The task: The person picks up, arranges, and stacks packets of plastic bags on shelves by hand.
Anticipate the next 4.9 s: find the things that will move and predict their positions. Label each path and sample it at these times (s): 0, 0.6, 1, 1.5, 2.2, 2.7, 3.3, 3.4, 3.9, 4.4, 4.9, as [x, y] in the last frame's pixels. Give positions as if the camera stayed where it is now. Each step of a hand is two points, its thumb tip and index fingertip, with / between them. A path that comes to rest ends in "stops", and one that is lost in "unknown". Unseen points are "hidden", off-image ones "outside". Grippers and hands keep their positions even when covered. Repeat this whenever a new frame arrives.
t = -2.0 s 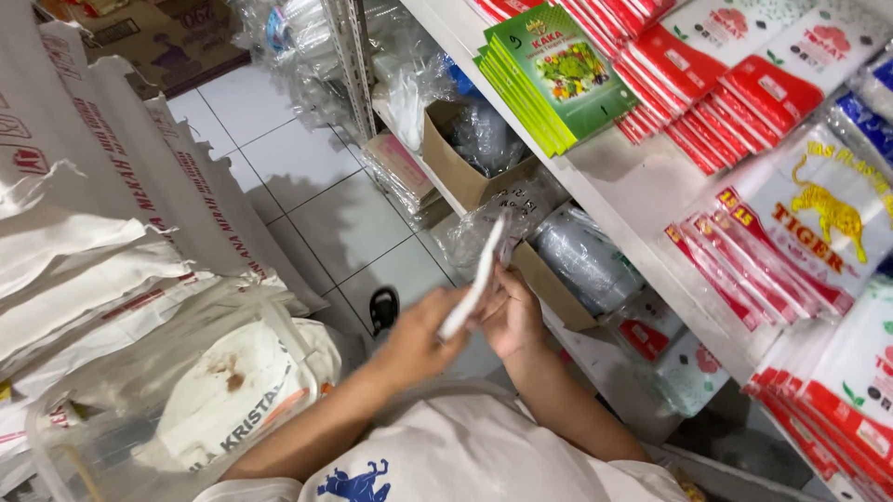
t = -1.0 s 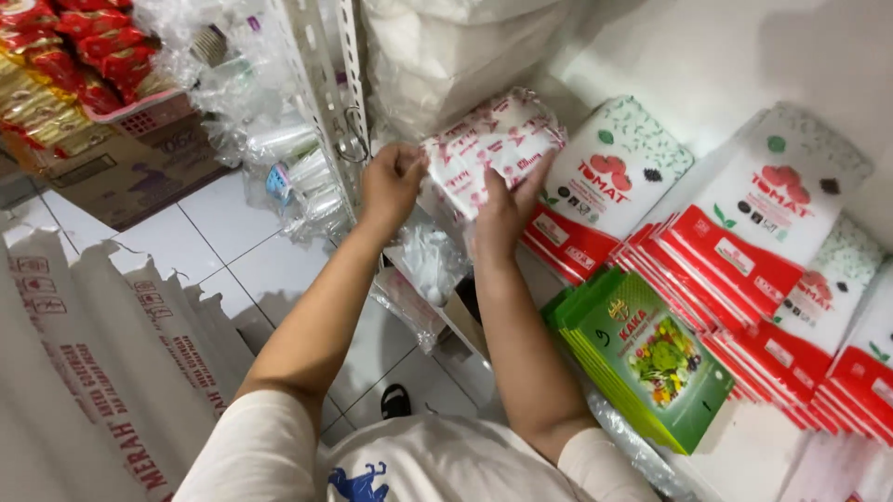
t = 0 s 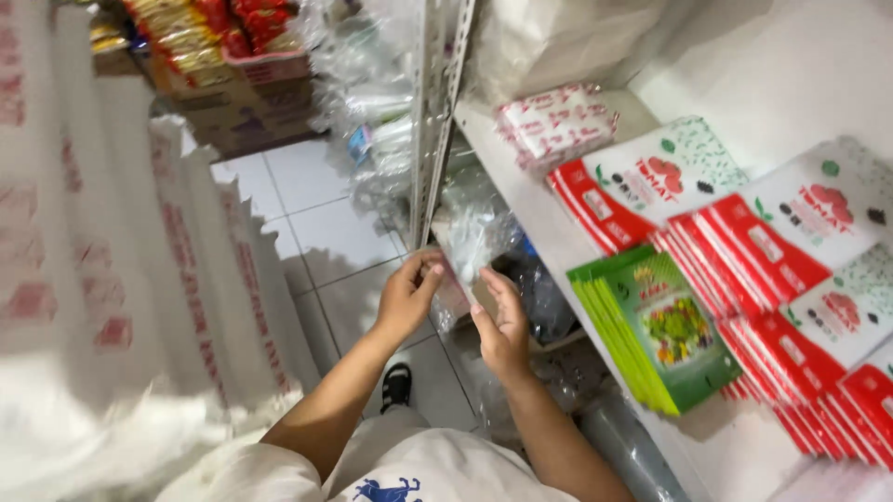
left hand: [439, 272]/[439, 262] [387, 501]/[396, 488] outside outside outside outside outside outside outside outside [351, 501]/[398, 484]
right hand: [476, 307]/[483, 273] outside/[428, 500] outside outside outside outside outside outside outside outside outside/[386, 478]

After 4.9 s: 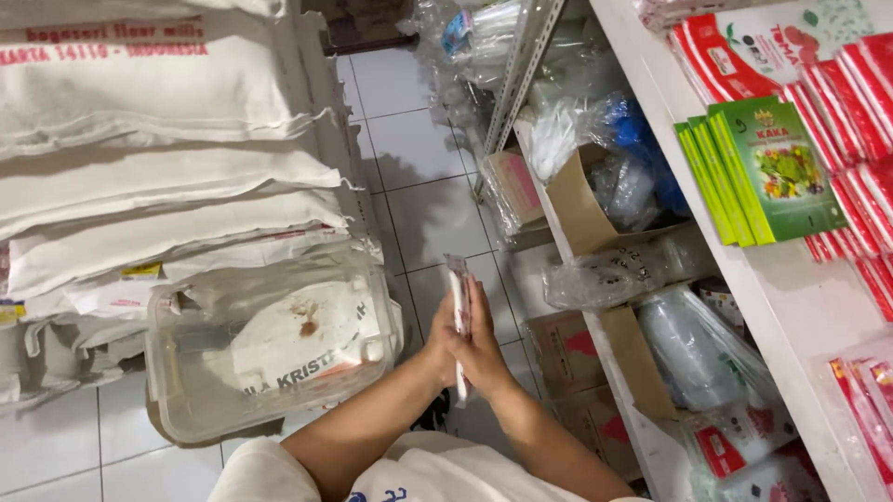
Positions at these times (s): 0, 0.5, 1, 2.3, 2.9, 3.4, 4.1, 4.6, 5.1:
white plastic-bag packet with red print: [459, 328] [534, 320] [522, 286] outside outside outside outside outside hidden
left hand: [444, 291]/[485, 285] [530, 330]/[525, 267] [533, 300]/[531, 235] [615, 19]/[608, 38] outside outside [512, 106]/[528, 147] [420, 206]/[445, 234] [221, 276]/[268, 293]
right hand: [453, 327]/[473, 283] [578, 325]/[542, 273] [583, 289]/[545, 237] [698, 18]/outside outside outside [588, 118]/[594, 78] [509, 211]/[498, 192] [329, 260]/[312, 246]

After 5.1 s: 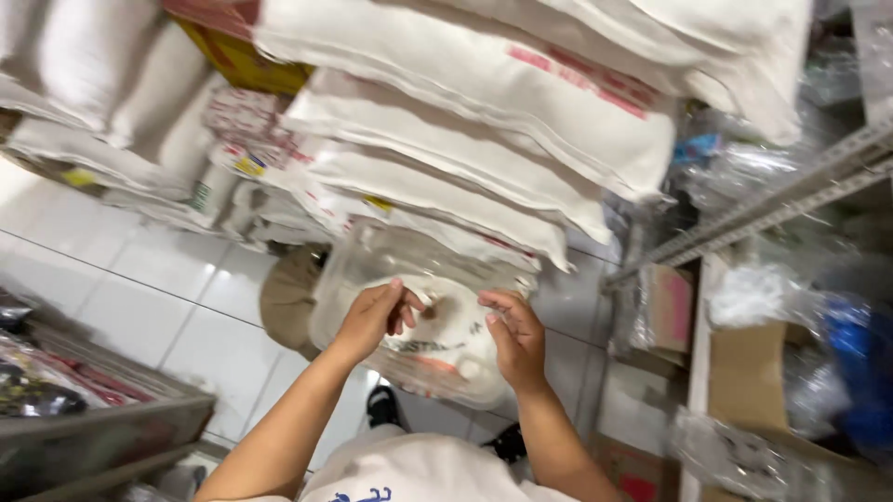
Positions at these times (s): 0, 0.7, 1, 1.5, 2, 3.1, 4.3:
white plastic-bag packet with red print: [247, 114] [247, 114] [247, 114] [247, 114] [233, 96] [304, 267] [542, 413]
left hand: [395, 278]/[418, 308] [294, 272]/[315, 283] [277, 272]/[298, 279] [163, 254]/[187, 263] [112, 252]/[134, 258] [322, 236]/[361, 235] [558, 373]/[586, 303]
right hand: [489, 316]/[482, 296] [389, 264]/[382, 250] [361, 261]/[352, 247] [278, 207]/[277, 194] [268, 140]/[266, 124] [330, 272]/[357, 222] [584, 463]/[600, 379]

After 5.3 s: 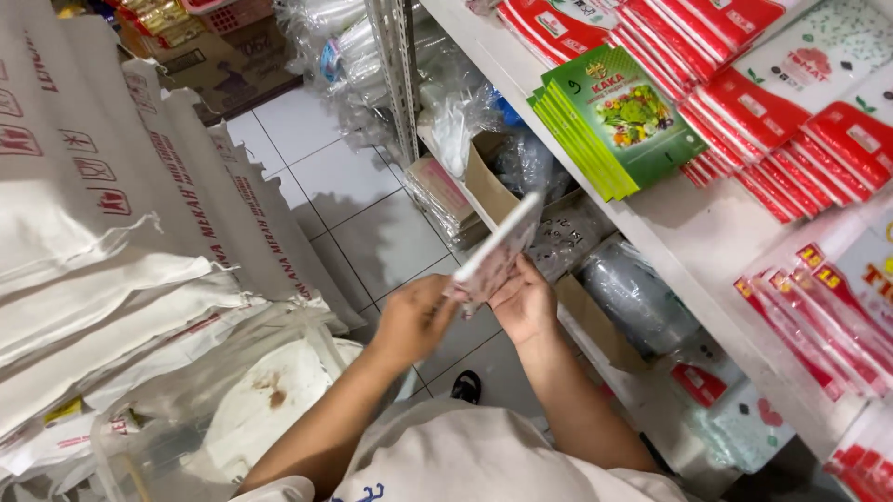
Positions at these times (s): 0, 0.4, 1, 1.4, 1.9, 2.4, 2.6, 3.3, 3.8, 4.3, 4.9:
white plastic-bag packet with red print: [495, 254] [464, 167] outside outside outside outside outside outside outside hidden hidden
left hand: [460, 295]/[458, 284] [414, 197]/[422, 208] outside outside outside outside/[478, 30] [470, 113]/[481, 143] [376, 280]/[392, 303] [292, 342]/[310, 364] [155, 435]/[184, 445] [137, 473]/[169, 473]
right hand: [523, 255]/[507, 244] [511, 176]/[499, 165] outside outside outside [500, 52]/[534, 5] [509, 142]/[526, 98] [464, 274]/[452, 258] [358, 321]/[346, 314] [237, 382]/[223, 382] [227, 380]/[220, 379]

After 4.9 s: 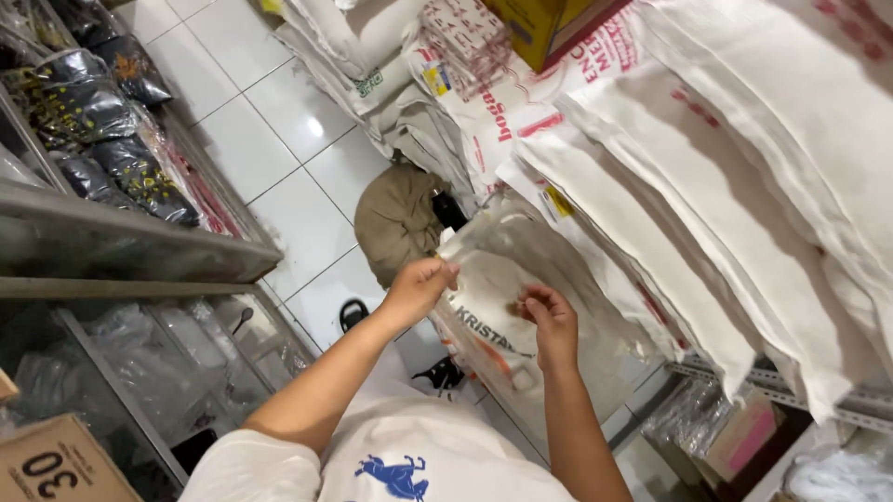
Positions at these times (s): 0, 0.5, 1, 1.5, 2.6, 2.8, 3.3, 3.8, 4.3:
white plastic-bag packet with red print: [463, 29] [463, 29] [470, 24] [400, 26] [611, 426] [642, 482] outside outside outside
left hand: [456, 269]/[454, 290] [377, 177]/[378, 199] [303, 102]/[307, 121] [328, 111]/[341, 127] [590, 341]/[640, 407] [602, 383]/[632, 447] outside outside outside
right hand: [531, 299]/[527, 289] [476, 177]/[471, 173] [487, 78]/[486, 85] [441, 106]/[442, 107] [591, 431]/[666, 428] [508, 447]/[566, 415] outside/[651, 472] outside outside

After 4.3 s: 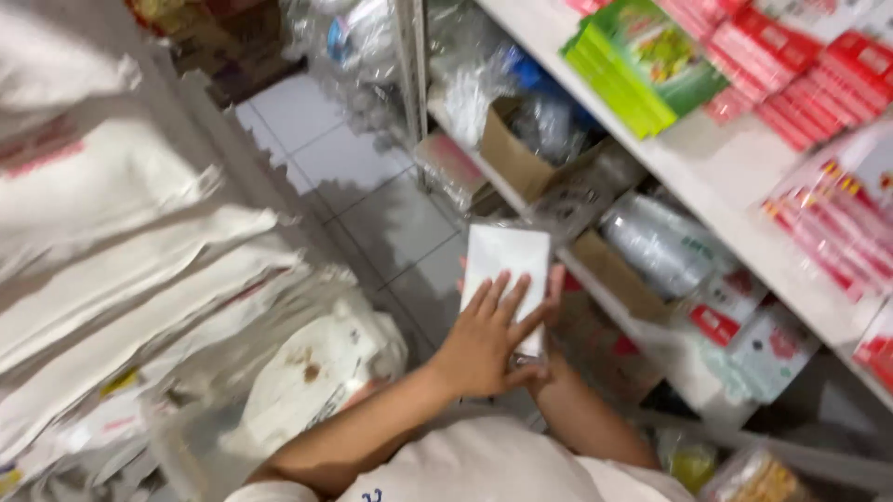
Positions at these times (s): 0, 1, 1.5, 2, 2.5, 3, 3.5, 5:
white plastic-bag packet with red print: [505, 286] [480, 63] outside outside outside outside outside hidden
left hand: [544, 374]/[548, 303] [458, 81]/[461, 99] outside outside [542, 6]/[543, 34] [503, 152]/[502, 175] [418, 296]/[421, 312] outside
right hand: [554, 273]/[492, 245] [512, 41]/[505, 26] outside outside [538, 41]/[541, 13] [523, 175]/[511, 162] [444, 330]/[428, 324] [144, 443]/[132, 446]

